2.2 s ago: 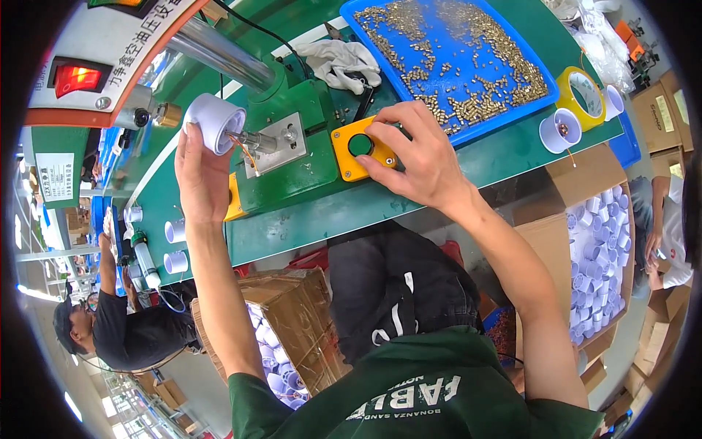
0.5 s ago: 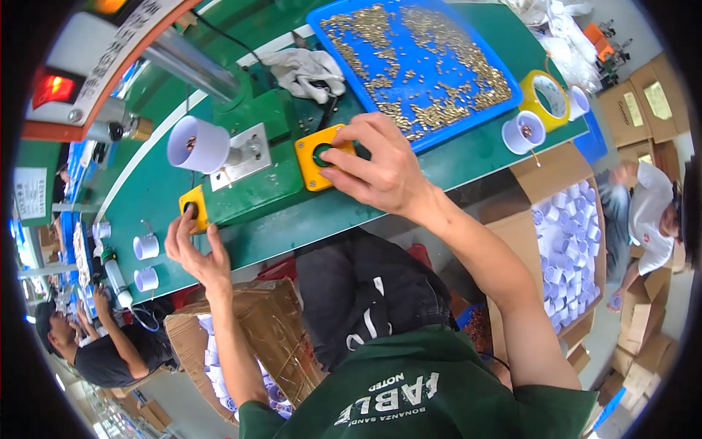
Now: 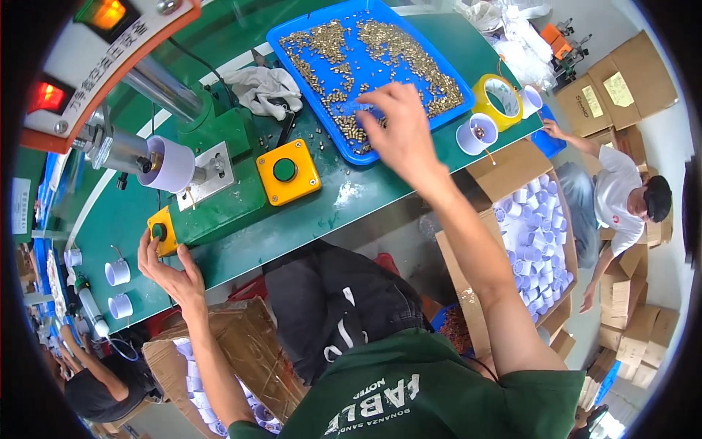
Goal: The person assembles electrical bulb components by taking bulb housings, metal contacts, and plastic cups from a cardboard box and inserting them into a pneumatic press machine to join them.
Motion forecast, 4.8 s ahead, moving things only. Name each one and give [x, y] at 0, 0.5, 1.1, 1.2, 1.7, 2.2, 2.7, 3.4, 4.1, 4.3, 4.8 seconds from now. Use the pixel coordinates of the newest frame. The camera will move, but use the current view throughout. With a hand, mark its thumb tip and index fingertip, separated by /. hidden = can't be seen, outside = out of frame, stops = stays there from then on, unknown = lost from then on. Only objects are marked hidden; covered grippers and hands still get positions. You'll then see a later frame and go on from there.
left hand: [178, 242]/[153, 234] [186, 241]/[161, 232] [191, 239]/[165, 230] [190, 240]/[166, 232] [198, 236]/[169, 228] [204, 235]/[169, 228] [206, 233]/[171, 227] [205, 238]/[172, 232] [166, 229]/[152, 224] [175, 233]/[151, 229] [152, 218]/[127, 210]
right hand: [363, 117]/[361, 107] [378, 112]/[380, 109] [372, 113]/[367, 107] [371, 114]/[367, 108] [203, 128]/[202, 122] [200, 133]/[194, 108] [186, 138]/[175, 111] [250, 143]/[244, 126] [271, 205]/[285, 180] [267, 196]/[284, 175] [327, 104]/[341, 92]

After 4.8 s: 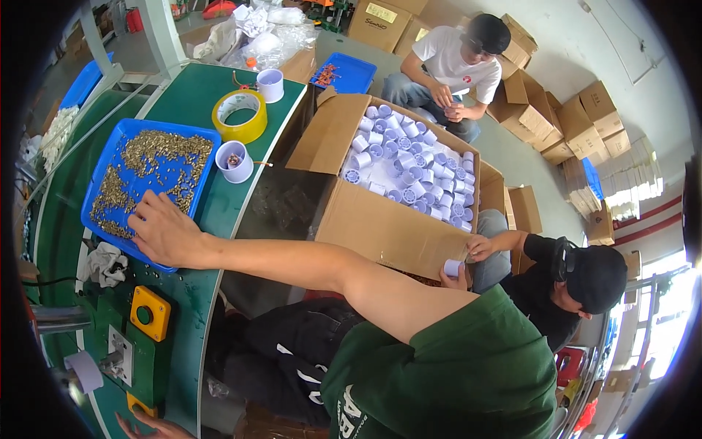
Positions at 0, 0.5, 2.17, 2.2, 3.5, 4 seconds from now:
white plastic bulb housing with wires: [84, 372] [94, 372] outside stops
white plastic bulb housing with wires: hidden hidden outside outside [87, 377] [86, 376]
left hand: [130, 410]/[117, 417] [107, 386]/[86, 385] outside outside [76, 388]/[76, 361] unknown
right hand: [138, 244]/[138, 227] [142, 245]/[145, 234] [148, 225]/[150, 213] [148, 225]/[151, 212] [145, 238]/[150, 230] [141, 236]/[146, 229]

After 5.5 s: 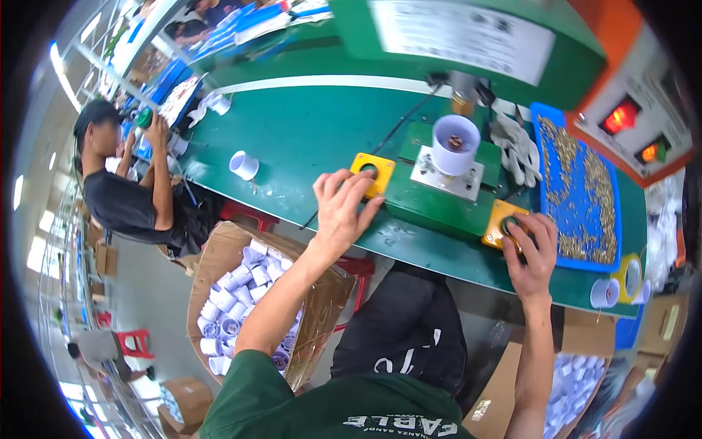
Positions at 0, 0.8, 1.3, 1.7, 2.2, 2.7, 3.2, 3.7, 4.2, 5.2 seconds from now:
small brass contact: hidden hidden hidden [487, 141] [522, 164] hidden hidden hidden hidden hidden
small brass contact: hidden hidden hidden hidden hidden hidden hidden [569, 183] [476, 134] [465, 148]
left hand: [377, 199]/[370, 179] [386, 197]/[372, 171] [386, 197]/[374, 172] [376, 197]/[366, 172] [380, 197]/[368, 171] [375, 190]/[368, 166] [382, 189]/[370, 165] [388, 183]/[373, 157] [380, 199]/[373, 172] [384, 202]/[376, 174]
right hand: [507, 240]/[513, 226] [557, 222]/[558, 211] [569, 211]/[572, 206] [501, 150]/[499, 142] [530, 169]/[528, 163] [554, 207]/[555, 195] [550, 211]/[551, 204] [572, 185]/[572, 182] [483, 142]/[489, 136] [471, 149]/[475, 123]

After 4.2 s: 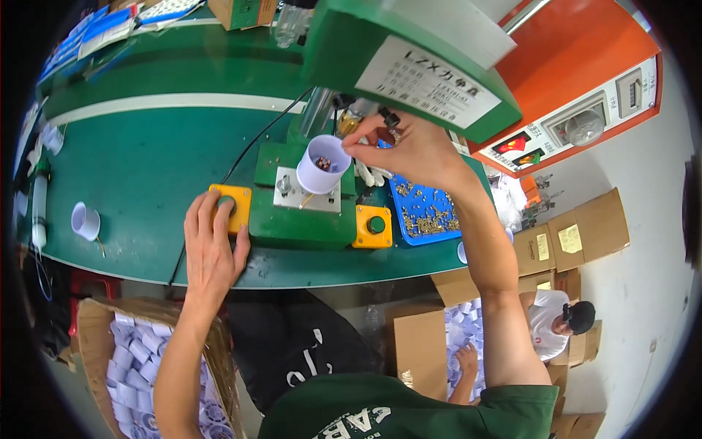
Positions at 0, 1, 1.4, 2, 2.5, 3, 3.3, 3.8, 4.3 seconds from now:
white plastic bulb housing with wires: [324, 165] [324, 165] [324, 165] [324, 165] [324, 165] [324, 165] [310, 164] [122, 206] [127, 198]
small brass contact: [342, 147] [327, 161] hidden hidden hidden hidden hidden hidden hidden
left hand: [238, 229]/[229, 201] [243, 231]/[231, 202] [246, 231]/[236, 210] [247, 233]/[236, 224] [243, 231]/[224, 203] [306, 198]/[262, 122] [305, 180]/[280, 137] [119, 212]/[92, 200] [183, 361]/[164, 340]
right hand: [350, 154]/[354, 147] [335, 162]/[336, 136] [384, 197]/[391, 187] [367, 242]/[385, 226] [365, 242]/[382, 229] [359, 237]/[378, 223] [358, 236]/[377, 224] [370, 233]/[382, 222] [380, 224]/[388, 215]

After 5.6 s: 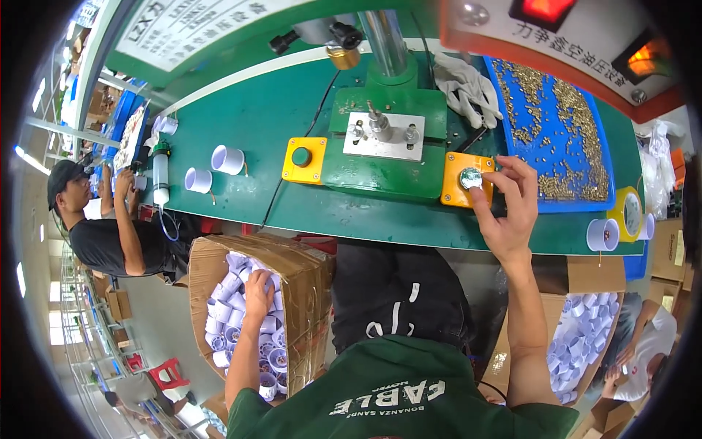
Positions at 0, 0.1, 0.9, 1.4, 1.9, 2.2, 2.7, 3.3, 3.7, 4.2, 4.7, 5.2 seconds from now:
white plastic bulb housing with wires: [263, 279] [263, 277] [217, 246] [297, 90] [345, 82] [345, 85] [345, 81] [368, 87] [362, 96] [366, 92] [343, 81] [357, 83]
left hand: [271, 288]/[268, 273] [272, 289]/[271, 272] [212, 254]/[211, 235] [268, 95]/[293, 73] [288, 54]/[331, 45] [289, 54]/[332, 44] [298, 57]/[321, 42] [365, 108]/[348, 53] [371, 115]/[350, 67] [366, 109]/[342, 61] [313, 66]/[333, 58] [320, 49]/[342, 50]
right hand: [476, 188]/[489, 177] [478, 188]/[490, 176] [485, 185]/[496, 172] [479, 179]/[494, 167] [476, 177]/[494, 166] [476, 177]/[493, 166] [477, 174]/[492, 164] [463, 190]/[478, 175] [465, 189]/[478, 175] [464, 188]/[479, 173] [462, 189]/[476, 174] [476, 183]/[491, 174]

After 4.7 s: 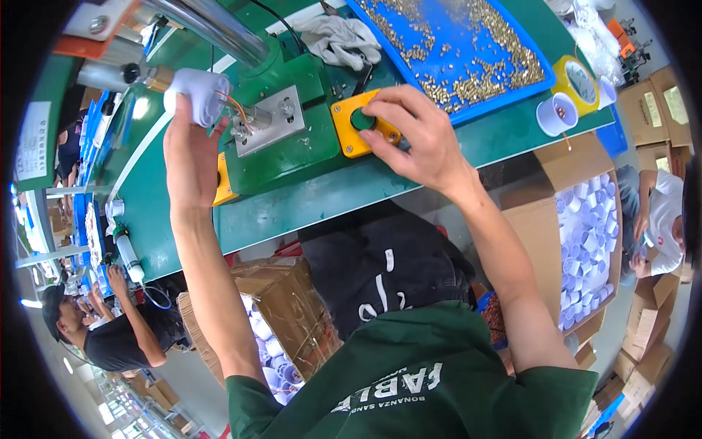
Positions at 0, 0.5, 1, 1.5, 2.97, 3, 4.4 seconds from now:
white plastic bulb housing with wires: [197, 97] [206, 92] [200, 89] [206, 100] [234, 107] stops
left hand: [177, 98]/[199, 80] [169, 82]/[199, 69] [160, 87]/[182, 67] [199, 112]/[184, 79] [258, 187]/[227, 177] [258, 187]/[225, 177] [262, 182]/[228, 170]
right hand: [368, 135]/[374, 113] [374, 121]/[381, 104] [374, 119]/[381, 102] [369, 130]/[375, 111] [433, 87]/[429, 80] [446, 72]/[443, 64] [473, 24]/[473, 22]

